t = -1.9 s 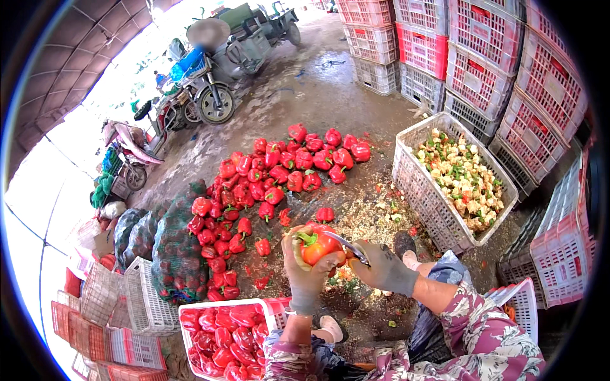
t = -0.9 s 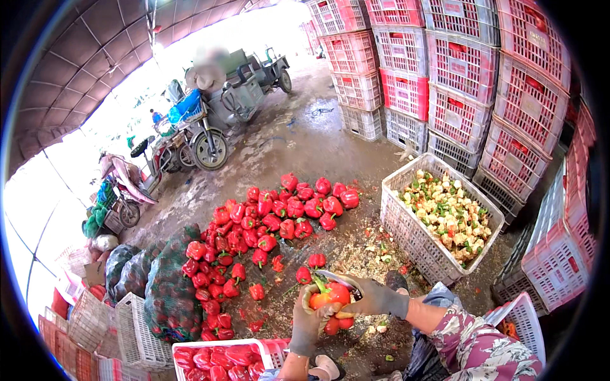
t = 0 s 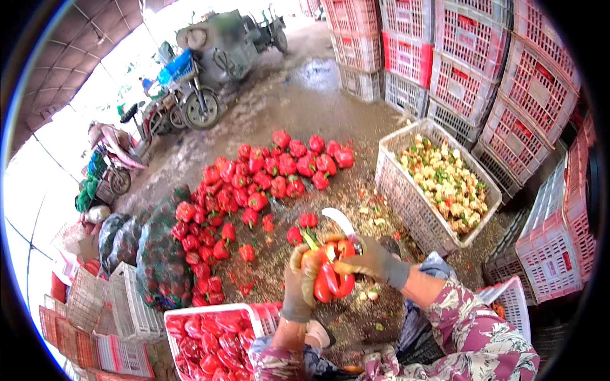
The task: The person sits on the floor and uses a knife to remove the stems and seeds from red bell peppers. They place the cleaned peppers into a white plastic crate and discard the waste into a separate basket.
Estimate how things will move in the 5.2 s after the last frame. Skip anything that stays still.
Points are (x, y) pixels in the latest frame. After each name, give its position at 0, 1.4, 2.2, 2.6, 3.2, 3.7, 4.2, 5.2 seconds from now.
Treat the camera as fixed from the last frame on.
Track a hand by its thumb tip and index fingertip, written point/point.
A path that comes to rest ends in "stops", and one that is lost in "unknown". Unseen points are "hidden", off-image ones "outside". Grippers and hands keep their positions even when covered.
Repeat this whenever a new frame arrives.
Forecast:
curved knife: (343, 225) (332, 211) (262, 267) (278, 251) (292, 248) (303, 246) (311, 238) hidden
orange-red bell pepper: (330, 271) (259, 266) (294, 285) (307, 289) (312, 296) (315, 288) (313, 289) (284, 267)
orange-red pepper piece: hidden (294, 258) hidden hidden hidden hidden hidden outside
pepper core with stem: hidden hidden hidden (291, 270) (303, 272) (305, 265) (311, 257) (394, 173)
left hand: (316, 258)/(314, 248) (226, 265)/(232, 265) (278, 268)/(279, 254) (294, 278)/(293, 258) (305, 283)/(304, 272) (306, 280)/(302, 267) (304, 282)/(301, 269) (269, 257)/(262, 254)
right hand: (334, 268)/(327, 245) (302, 238)/(305, 232) (283, 286)/(261, 259) (290, 286)/(281, 259) (309, 284)/(296, 264) (305, 274)/(302, 258) (303, 265)/(313, 258) (385, 170)/(390, 168)

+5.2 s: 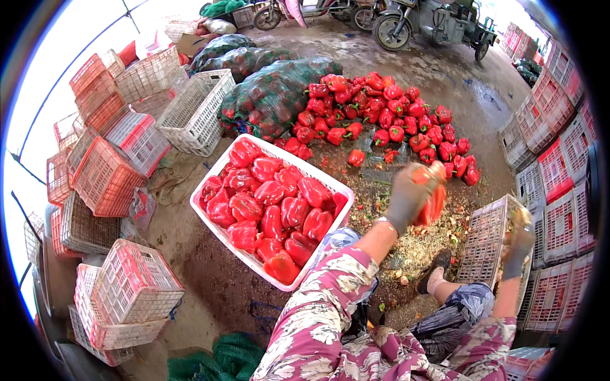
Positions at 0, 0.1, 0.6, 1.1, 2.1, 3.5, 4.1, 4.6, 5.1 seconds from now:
curved knife: hidden hidden (533, 249) (524, 232) (512, 235) (457, 194) (443, 169) (442, 140) (428, 136)
orange-red bell pepper: (429, 197) (402, 178) (275, 209) (296, 211) (290, 218) hidden hidden hidden hidden
pepper core with stem: (519, 219) (533, 234) hidden hidden hidden hidden hidden hidden hidden
left hand: (437, 181)/(430, 174) (399, 151)/(394, 153) (287, 215)/(271, 188) (309, 209)/(292, 188) (260, 214)/(239, 198) (333, 191)/(329, 181) (353, 177)/(346, 169) (392, 120)/(387, 102) (394, 121)/(390, 103)
right hand: (519, 212)/(519, 215) (538, 229)/(539, 230) (523, 252)/(521, 248) (509, 241)/(508, 239) (494, 239)/(495, 238) (450, 202)/(450, 205) (441, 179)/(445, 175) (442, 146)/(445, 139) (428, 142)/(429, 139)

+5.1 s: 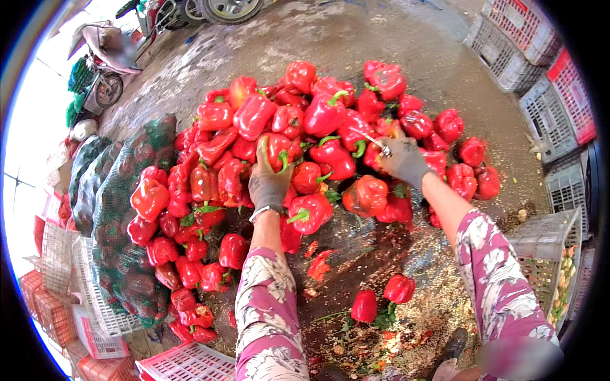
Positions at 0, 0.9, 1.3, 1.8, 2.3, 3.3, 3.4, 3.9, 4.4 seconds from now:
curved knife: (374, 142) (422, 159) (420, 158) (443, 189) (447, 196) (423, 236) (421, 235) (421, 234) (430, 236)
large red bell pepper: hidden (413, 183) (408, 183) (349, 258) stops
red bell pepper: hidden (356, 130) (356, 130) (356, 130) (352, 129) (400, 228) stops
orange-red bell pepper: (462, 179) (462, 179) (462, 179) (453, 196) (454, 214) (428, 254) stops
red bell pepper: hidden hidden hidden (296, 127) (296, 127) (278, 117) (274, 119) (330, 214) hidden
left hand: (293, 165)/(264, 136) (338, 125)/(316, 93) (336, 140)/(322, 109) (361, 235)/(352, 222) (364, 149)/(354, 122) (289, 142)/(266, 101) (290, 141)/(265, 104) (333, 233)/(322, 194) (269, 152)/(247, 130)
right hand: (381, 157)/(379, 145) (425, 175)/(426, 163) (423, 174)/(422, 165) (448, 201)/(450, 188) (451, 208)/(451, 196) (428, 246)/(431, 231) (425, 247)/(429, 230) (425, 246)/(428, 230) (430, 247)/(434, 230)

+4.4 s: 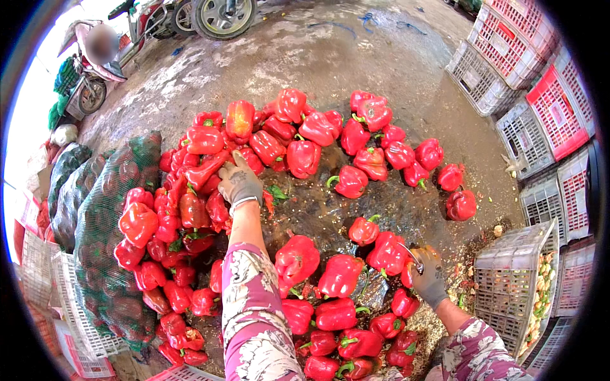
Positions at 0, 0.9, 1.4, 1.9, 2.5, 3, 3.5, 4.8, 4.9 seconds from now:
curved knife: (412, 257) (414, 247) (413, 246) (413, 242) (415, 241) (418, 241) (416, 244) (425, 236) (425, 232)
orange-red bell pepper: (138, 223) (138, 223) (181, 275) (231, 318) (288, 362) stops
red bell pepper: hidden (131, 253) (131, 253) (131, 253) (138, 245) (237, 288) hidden hidden hidden
left hand: (256, 179)/(235, 155) (293, 248)/(278, 225) (204, 254)/(181, 224) (227, 254)/(209, 240) (147, 245)/(127, 240) (232, 294)/(228, 277) (158, 215)/(133, 201) (167, 329)/(157, 331) (167, 334)/(158, 337)
right hand: (412, 267)/(415, 252) (416, 261)/(416, 247) (415, 259)/(414, 246) (416, 256)/(415, 242) (418, 254)/(419, 241) (420, 255)/(421, 241) (417, 257)/(418, 244) (424, 247)/(426, 235) (424, 245)/(427, 233)

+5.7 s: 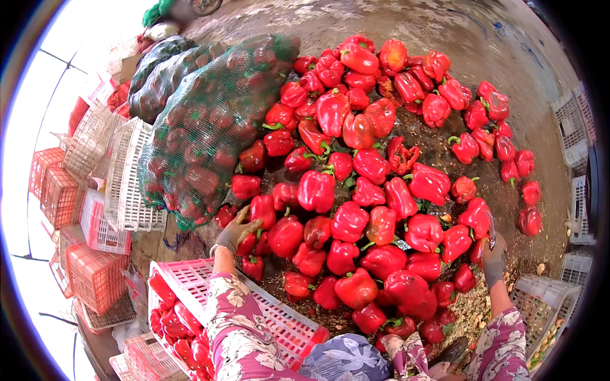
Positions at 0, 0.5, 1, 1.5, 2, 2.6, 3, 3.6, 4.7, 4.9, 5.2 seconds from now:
curved knife: (491, 231) (490, 228) (506, 211) (410, 167) (430, 205) (496, 285) hidden outside outside hidden outside
red bell pepper with green stem: (315, 190) (315, 190) (315, 190) (308, 179) (331, 193) (378, 223) (433, 328) (427, 346) (405, 335) (407, 355) (401, 362)
long red bell pepper: (429, 183) (429, 183) (429, 183) (425, 183) (441, 225) (472, 254) hidden hidden hidden hidden hidden
left hand: (260, 219)/(247, 205) (272, 212)/(250, 201) (305, 244)/(279, 223) (325, 185)/(298, 161) (363, 217)/(343, 180) (429, 285)/(423, 257) outside unknown
right hand: (486, 241)/(491, 231) (485, 242)/(488, 233) (497, 219)/(500, 211) (419, 178)/(416, 161) (440, 218)/(438, 197) (470, 315)/(472, 305) unknown

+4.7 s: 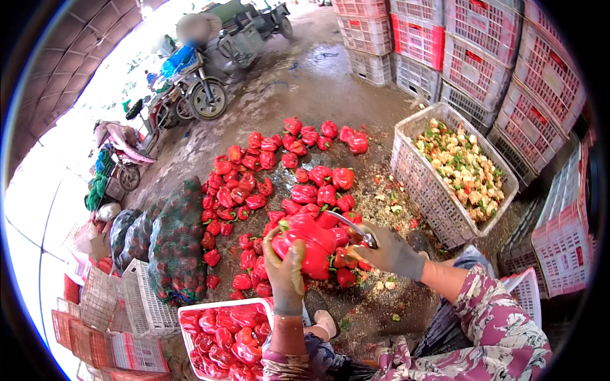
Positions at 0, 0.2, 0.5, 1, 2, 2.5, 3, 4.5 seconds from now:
curved knife: (351, 227) (340, 231) (346, 237) (352, 234) (392, 197) (267, 238) (327, 222) (339, 244)
red bell pepper with green stem: (305, 244) (330, 254) (339, 262) (337, 270) (285, 237) (234, 268) (319, 264) (335, 280)
red pepper piece: hidden hidden hidden hidden (334, 260) (215, 336) hidden hidden
left hand: (297, 241)/(281, 228) (337, 253)/(315, 233) (355, 263)/(333, 241) (352, 267)/(337, 247) (245, 250)/(255, 237) (194, 294)/(208, 254) (315, 276)/(298, 246) (336, 255)/(332, 250)
right hand: (351, 255)/(353, 234) (347, 262)/(342, 221) (356, 264)/(351, 228) (364, 260)/(350, 236) (373, 228)/(364, 207) (272, 266)/(272, 262) (327, 251)/(321, 256) (344, 280)/(343, 279)

